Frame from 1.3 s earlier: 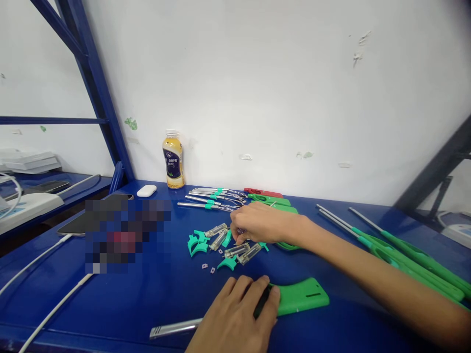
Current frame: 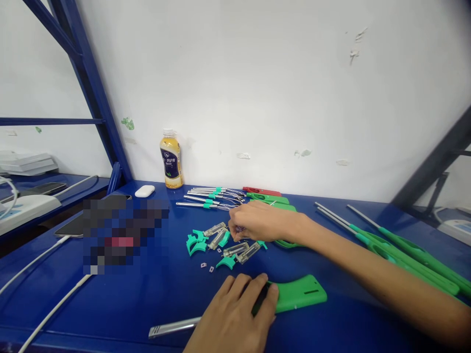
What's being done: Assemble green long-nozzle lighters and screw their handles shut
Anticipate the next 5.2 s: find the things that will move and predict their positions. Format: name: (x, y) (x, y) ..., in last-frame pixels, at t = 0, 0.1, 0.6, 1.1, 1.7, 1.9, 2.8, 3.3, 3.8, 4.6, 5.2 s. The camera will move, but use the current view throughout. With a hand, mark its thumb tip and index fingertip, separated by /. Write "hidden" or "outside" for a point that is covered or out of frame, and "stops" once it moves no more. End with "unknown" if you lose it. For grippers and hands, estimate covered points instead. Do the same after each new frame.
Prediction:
small red-handled screwdriver: hidden hidden hidden (343, 271) (349, 282) (349, 281) (345, 278) (350, 285) (369, 310) (351, 242) (352, 242)
left hand: (269, 308)/(277, 289) (268, 307)/(276, 287) (270, 308)/(277, 287) (258, 311)/(278, 288) (257, 309)/(279, 289) (255, 308)/(278, 287) (250, 308)/(278, 289) stops
right hand: (235, 245)/(231, 234) (236, 242)/(231, 231) (240, 227)/(239, 223) (320, 262)/(311, 271) (319, 272)/(318, 282) (318, 273)/(317, 282) (314, 270)/(317, 282) (316, 270)/(318, 283) (342, 293)/(318, 273) (355, 230)/(334, 221) (358, 229)/(337, 222)

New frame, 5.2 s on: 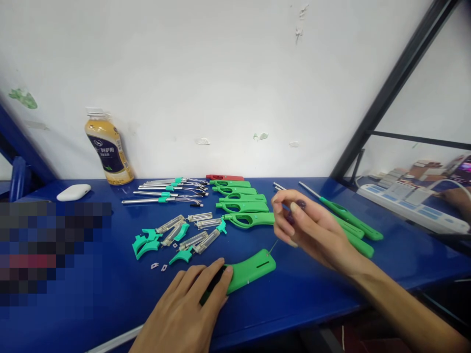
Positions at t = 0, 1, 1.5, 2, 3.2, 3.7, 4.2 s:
small red-handled screwdriver: (286, 218) (283, 225) (284, 226) (284, 227) (290, 223) (281, 230) (285, 231)
left hand: (203, 299)/(232, 272) (203, 297)/(232, 272) (199, 300)/(232, 272) (216, 298)/(233, 274) (214, 296)/(232, 272) unknown
right hand: (291, 205)/(275, 201) (282, 214)/(260, 201) unknown

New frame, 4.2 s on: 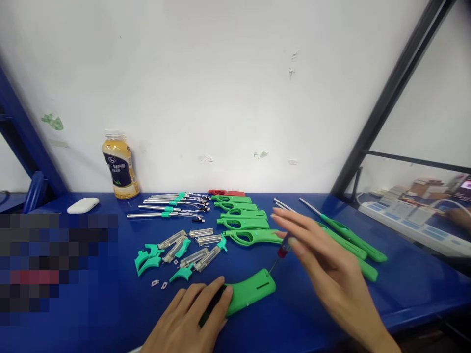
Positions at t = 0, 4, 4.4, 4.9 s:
green handle shell, cover half: (254, 236) (269, 251) stops
metal nozzle with teal collar and wires: (166, 214) (166, 214) (164, 214) (153, 205)
right hand: (286, 240)/(271, 223) (281, 260)/(278, 247) (273, 306)/(263, 277) (271, 303)/(259, 280)

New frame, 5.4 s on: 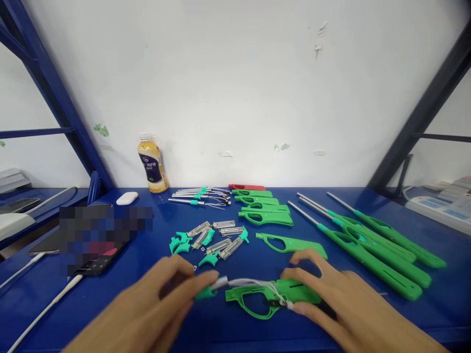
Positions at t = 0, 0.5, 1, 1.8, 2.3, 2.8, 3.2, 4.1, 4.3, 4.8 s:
metal nozzle with teal collar and wires: (193, 231) (217, 300) (215, 297) (214, 297) (216, 297) (214, 297) (215, 298) (220, 291) stops
right hand: (297, 301)/(282, 278) (297, 309)/(280, 279) (296, 309)/(279, 279) (297, 308)/(278, 275) (299, 322)/(285, 289) (289, 298)/(271, 293) (288, 300)/(276, 300) (288, 305)/(280, 301) (287, 306)/(277, 303) (287, 309)/(277, 303)

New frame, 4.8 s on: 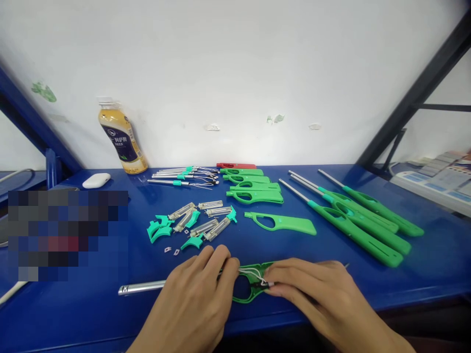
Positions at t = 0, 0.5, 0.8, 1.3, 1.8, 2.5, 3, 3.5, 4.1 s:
teal plastic trigger: (192, 242) (192, 242) (192, 242) (192, 242) (193, 242) (241, 283) (246, 282) stops
left hand: (217, 279)/(235, 273) (214, 282)/(238, 266) (218, 278)/(238, 265) (218, 279)/(238, 271) (183, 241)/(190, 230) (209, 281)/(235, 276) (225, 278)/(237, 276) (224, 275)/(234, 279) (223, 275)/(234, 277)
right hand: (274, 289)/(263, 284) (273, 288)/(264, 283) (272, 288)/(263, 282) (271, 285)/(261, 281) (272, 284)/(261, 282) (271, 284)/(261, 283) (269, 284)/(263, 283) (267, 279)/(267, 285) (267, 276)/(265, 283)

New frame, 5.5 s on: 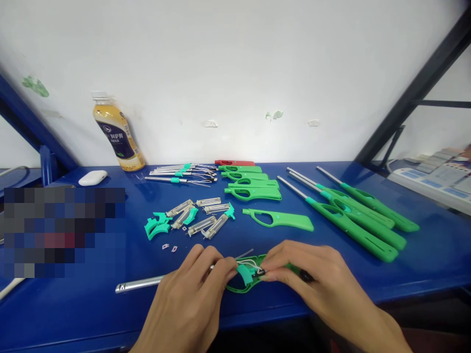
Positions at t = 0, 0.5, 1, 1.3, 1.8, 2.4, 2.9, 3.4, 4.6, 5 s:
left hand: (222, 271)/(234, 271) (205, 268)/(239, 259) (228, 281)/(240, 262) (232, 283)/(241, 266) (232, 289)/(243, 272) (236, 282)/(241, 265) (235, 279)/(242, 264) (235, 281)/(243, 267) (190, 251)/(201, 247) (180, 241)/(189, 235)
right hand: (264, 272)/(263, 279) (265, 273)/(260, 276) (265, 274)/(258, 277) (264, 272)/(259, 276) (264, 265)/(261, 270) (264, 265)/(260, 274) (267, 273)/(252, 277) (269, 282)/(259, 283) (313, 263)/(283, 246) (336, 257)/(331, 260)

